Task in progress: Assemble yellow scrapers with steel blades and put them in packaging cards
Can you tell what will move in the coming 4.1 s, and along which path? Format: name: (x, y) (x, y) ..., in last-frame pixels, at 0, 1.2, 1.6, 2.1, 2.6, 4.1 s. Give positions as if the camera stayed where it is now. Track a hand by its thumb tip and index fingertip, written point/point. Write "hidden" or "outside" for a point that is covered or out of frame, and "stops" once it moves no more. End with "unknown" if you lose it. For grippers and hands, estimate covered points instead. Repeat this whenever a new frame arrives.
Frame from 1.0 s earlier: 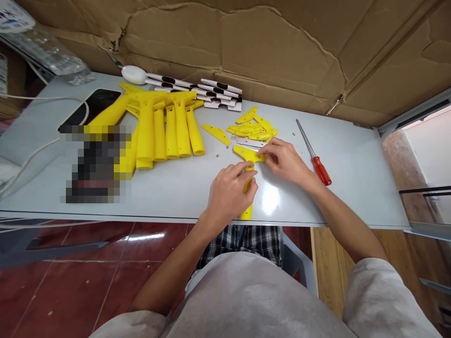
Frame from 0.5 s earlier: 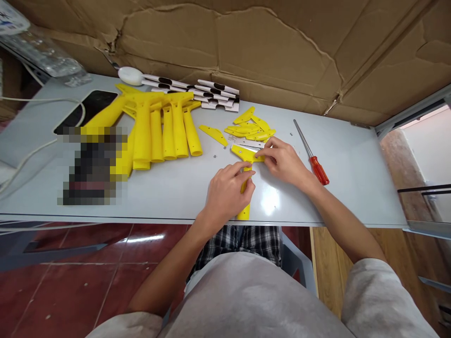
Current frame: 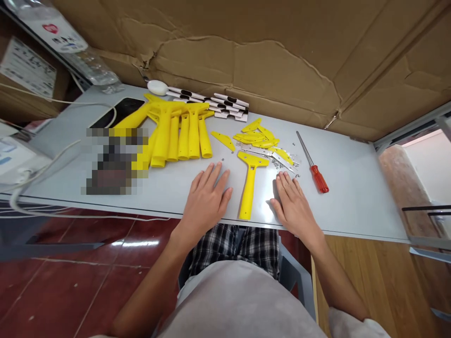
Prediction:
yellow scraper handle: (249, 181) (251, 169) (241, 174) (234, 185) (236, 189) (240, 188)
left hand: (230, 188)/(232, 171) (249, 179)/(258, 164) (246, 177)/(257, 158) (239, 178)/(240, 159) (241, 180)/(242, 163) (243, 179)/(241, 161)
right hand: (273, 199)/(275, 176) (307, 189)/(307, 179) (305, 174)/(303, 169) (289, 165)/(286, 169) (276, 162)/(275, 166) (313, 172)/(317, 170)

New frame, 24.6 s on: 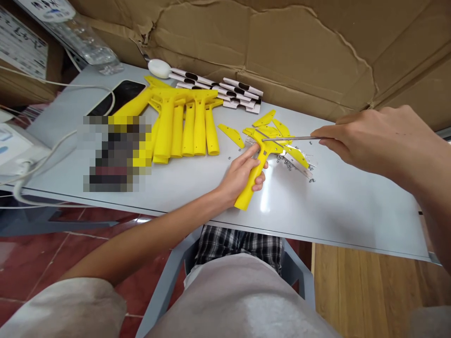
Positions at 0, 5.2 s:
yellow scraper handle: (254, 171) (262, 179)
red-handled screwdriver: (319, 138) (390, 156)
steel scraper blade: (267, 137) (278, 146)
left hand: (261, 164)/(261, 145) (279, 177)/(265, 164)
right hand: (313, 140)/(319, 140) (431, 159)/(436, 151)

